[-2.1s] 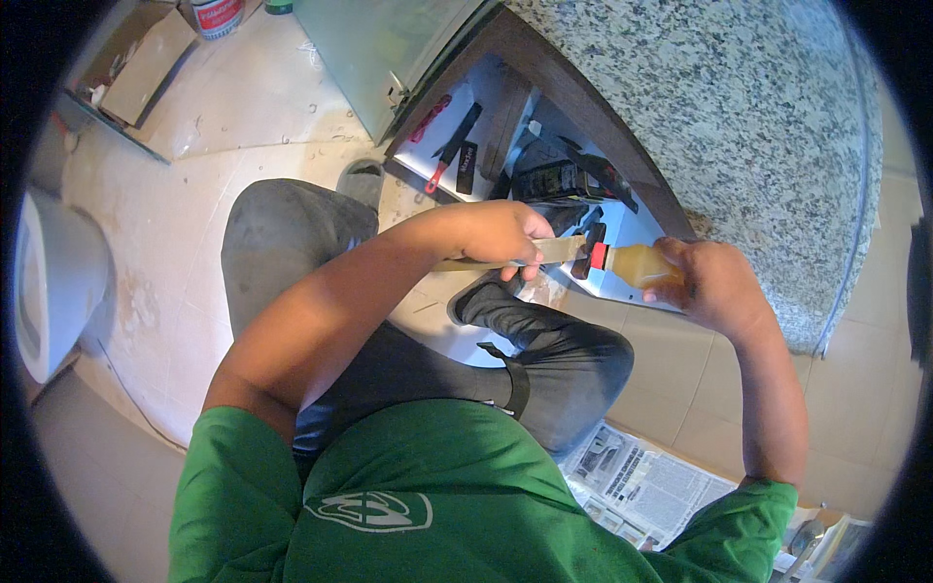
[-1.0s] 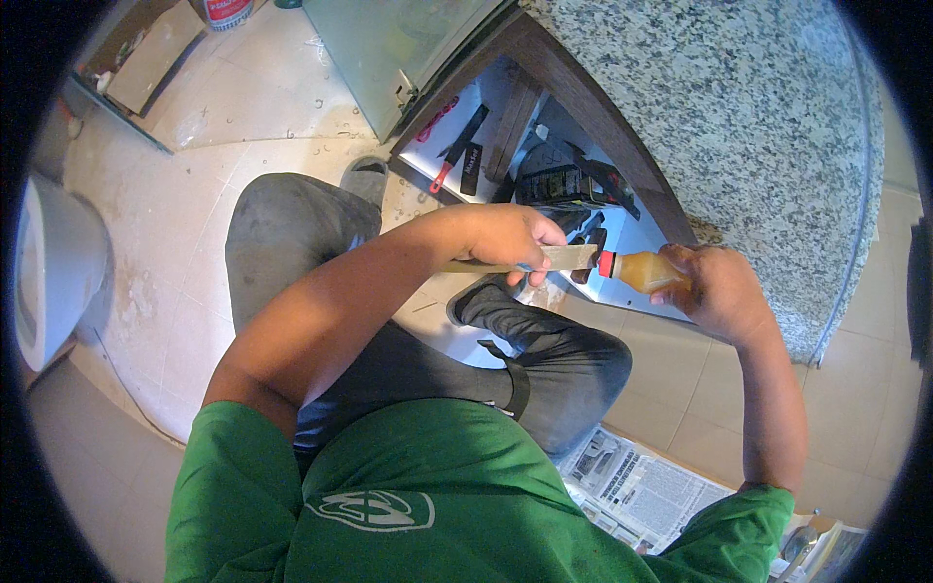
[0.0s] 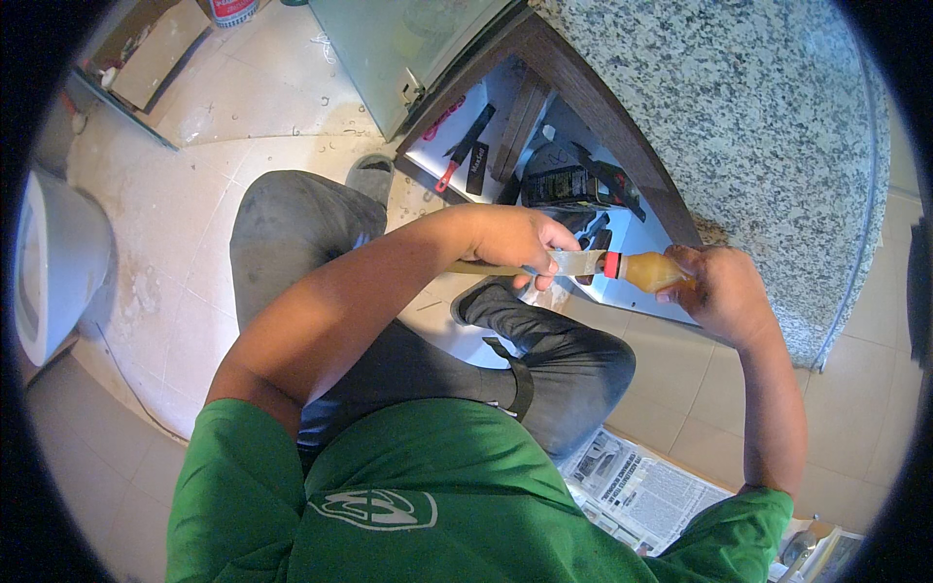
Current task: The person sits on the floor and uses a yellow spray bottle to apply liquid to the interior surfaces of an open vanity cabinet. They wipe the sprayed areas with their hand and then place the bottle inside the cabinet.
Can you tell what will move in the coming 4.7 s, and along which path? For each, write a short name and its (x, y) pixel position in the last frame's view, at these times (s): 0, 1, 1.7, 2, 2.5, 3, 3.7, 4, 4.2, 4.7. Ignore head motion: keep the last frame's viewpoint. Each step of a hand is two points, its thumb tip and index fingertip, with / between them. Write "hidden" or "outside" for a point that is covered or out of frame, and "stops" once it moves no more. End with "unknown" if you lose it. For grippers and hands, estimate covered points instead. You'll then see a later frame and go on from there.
bottle of yellow liquid with red cap: (656, 273) (703, 407) (797, 487) (698, 422) (581, 338) (572, 333) stops
flat tan edge-banding strip: (528, 265) (500, 239) (492, 224) (490, 205) (496, 160) (493, 163) (497, 165) (506, 173) (510, 176) (518, 179)
left hand: (552, 274)/(577, 274) (514, 244)/(527, 243) (508, 231)/(520, 230) (513, 206)/(519, 206) (531, 143)/(544, 128) (527, 144)/(537, 133) (542, 133)/(549, 130) (548, 148)/(555, 144) (550, 158)/(557, 153) (563, 144)/(566, 142)
right hand: (672, 298)/(676, 261) (732, 440)/(697, 387) (793, 504)/(787, 526) (712, 453)/(678, 430) (590, 355)/(581, 318) (581, 349)/(570, 314) (580, 347)/(568, 313) stops

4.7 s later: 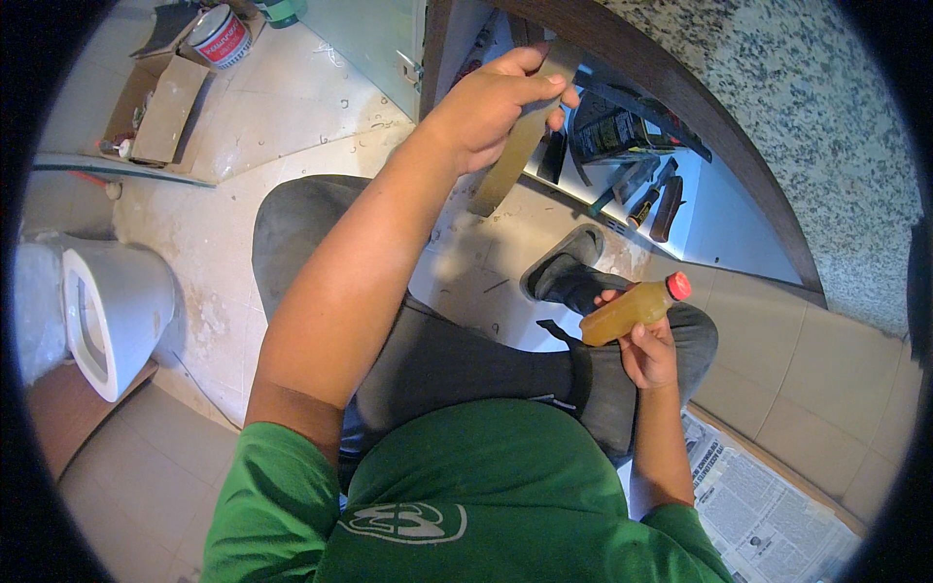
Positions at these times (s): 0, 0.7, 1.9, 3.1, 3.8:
flat tan edge-banding strip: (525, 136) (556, 166) (551, 155) (564, 149) (590, 178)
left hand: (566, 81)/(573, 78) (600, 122)/(607, 123) (599, 118)/(606, 125) (604, 105)/(604, 111) (627, 170)/(631, 168)

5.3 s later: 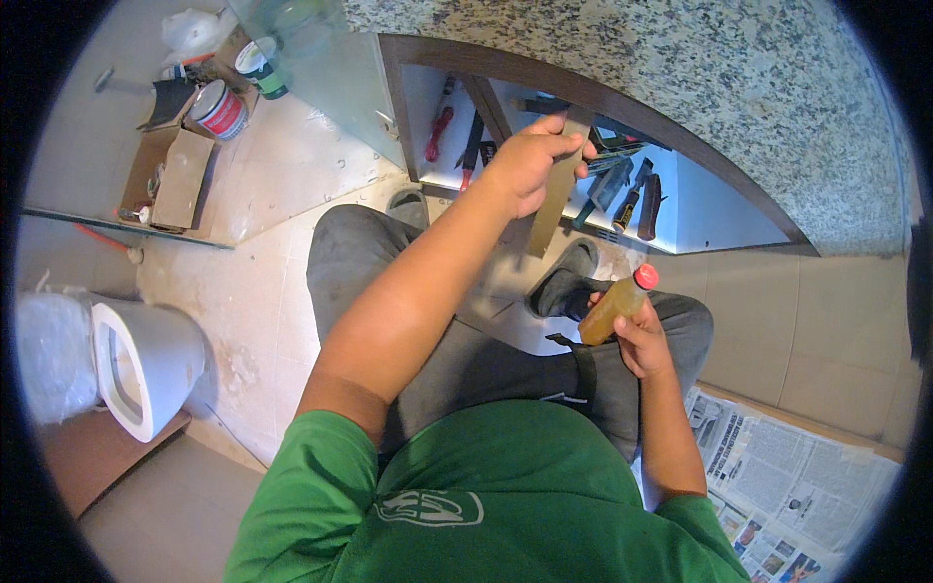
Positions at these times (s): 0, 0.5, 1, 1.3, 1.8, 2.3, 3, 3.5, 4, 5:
flat tan edge-banding strip: (560, 181) (499, 171) (441, 177) (446, 158) (488, 163) (492, 193) (493, 173) (560, 208) (552, 184) (443, 206)
left hand: (578, 139)/(583, 138) (496, 105)/(500, 105) (424, 117)/(432, 104) (432, 96)/(434, 84) (492, 102)/(493, 102) (500, 139)/(512, 126) (494, 105)/(496, 104) (589, 172)/(600, 163) (567, 134)/(573, 129) (431, 171)/(434, 147)

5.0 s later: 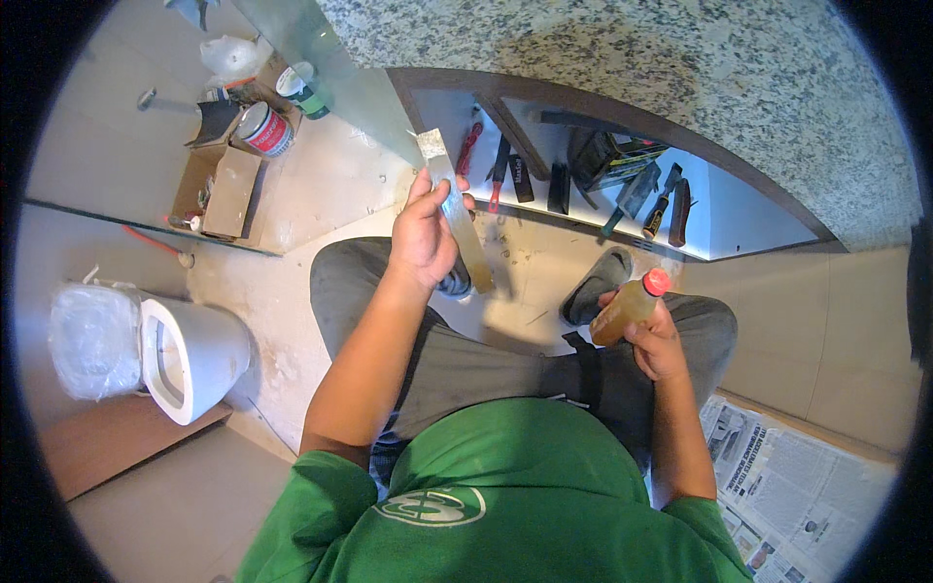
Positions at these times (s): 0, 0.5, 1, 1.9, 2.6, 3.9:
bottle of yellow liquid with red cap: (627, 309) (627, 309) (625, 311) (627, 311) (642, 283) (646, 160)
flat tan edge-banding strip: (456, 214) (466, 202) (471, 189) (476, 173) (483, 178) (483, 178)
left hand: (444, 184)/(448, 162) (463, 195)/(464, 197) (450, 189)/(449, 190) (478, 178)/(484, 175) (538, 240)/(510, 252) (509, 237)/(495, 235)
right hand: (627, 329)/(623, 289) (625, 329)/(622, 292) (624, 329)/(620, 295) (626, 328)/(619, 300) (629, 294)/(640, 265) (643, 184)/(656, 151)

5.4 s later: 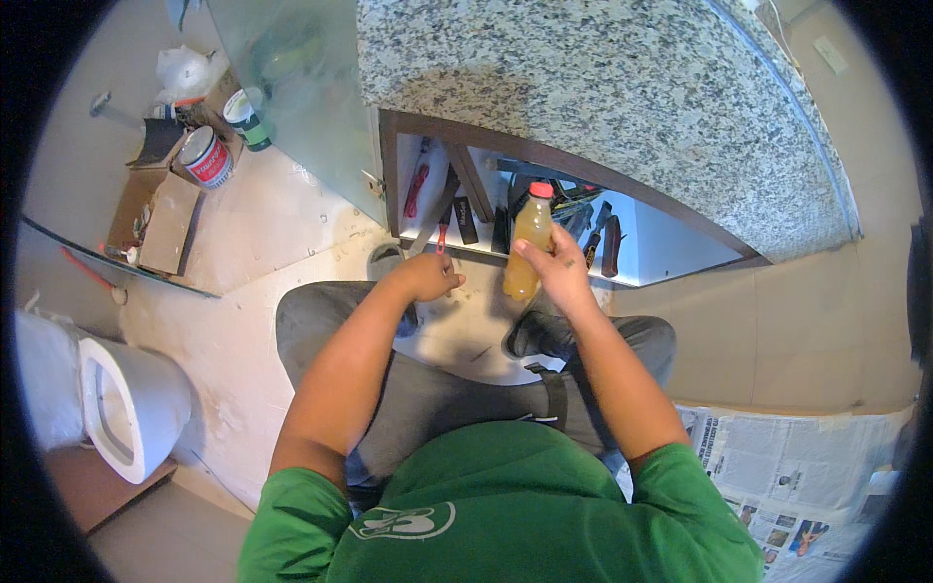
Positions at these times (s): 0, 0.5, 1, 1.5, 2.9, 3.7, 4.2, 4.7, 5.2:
bottle of yellow liquid with red cap: (529, 242) (515, 226) (516, 222) (531, 215) (547, 223) (553, 299) stops
left hand: (464, 281)/(446, 279) (461, 281)/(443, 280) (460, 282)/(443, 279) (459, 281)/(443, 279) (460, 282)/(443, 281) (431, 164)/(430, 137) (444, 167)/(451, 151) (464, 173)/(468, 156) (472, 177)/(479, 156)
right hand: (519, 244)/(524, 230) (504, 222)/(509, 217) (507, 219)/(509, 211) (526, 206)/(531, 200) (543, 213)/(543, 212) (544, 304)/(552, 286) (540, 307)/(546, 288) stops

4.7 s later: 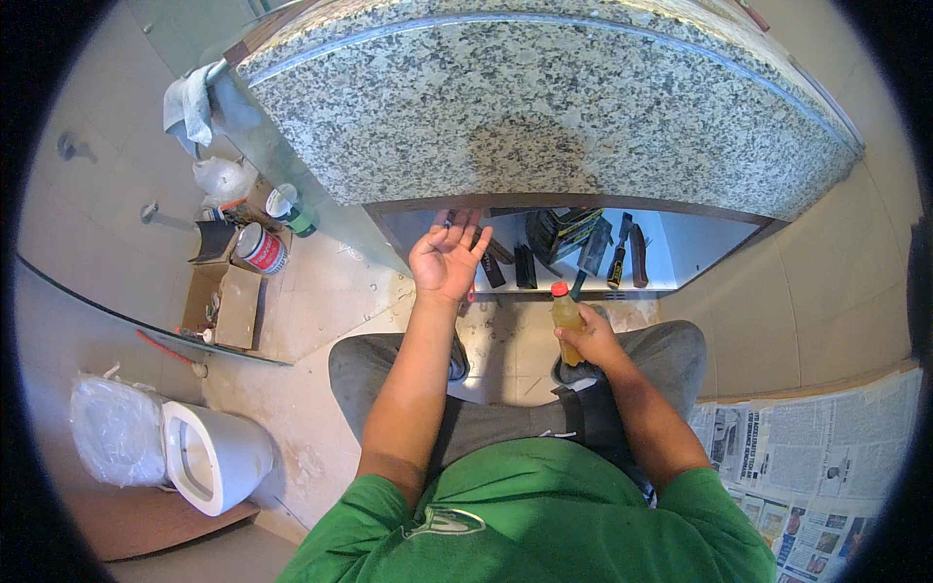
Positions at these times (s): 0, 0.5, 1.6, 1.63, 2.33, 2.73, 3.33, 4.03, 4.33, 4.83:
bottle of yellow liquid with red cap: (567, 325) (566, 324) (564, 326) (566, 325) (572, 321) (582, 330) (618, 316) (653, 281) (662, 278) (673, 274)
left hand: (443, 231)/(444, 216) (451, 233)/(456, 213) (544, 231)/(555, 203) (545, 231)/(555, 204) (554, 231)/(566, 206) (536, 264)/(542, 246) (458, 278)/(457, 295) (476, 312)/(476, 307) (476, 306)/(476, 307) (473, 305)/(476, 300)
right hand: (558, 333)/(563, 314) (558, 332)/(563, 314) (554, 337)/(563, 319) (554, 336)/(564, 318) (564, 322)/(573, 311) (570, 318)/(569, 320) (618, 338)/(614, 310) (680, 307)/(680, 271) (691, 297)/(684, 265) (699, 296)/(682, 267)

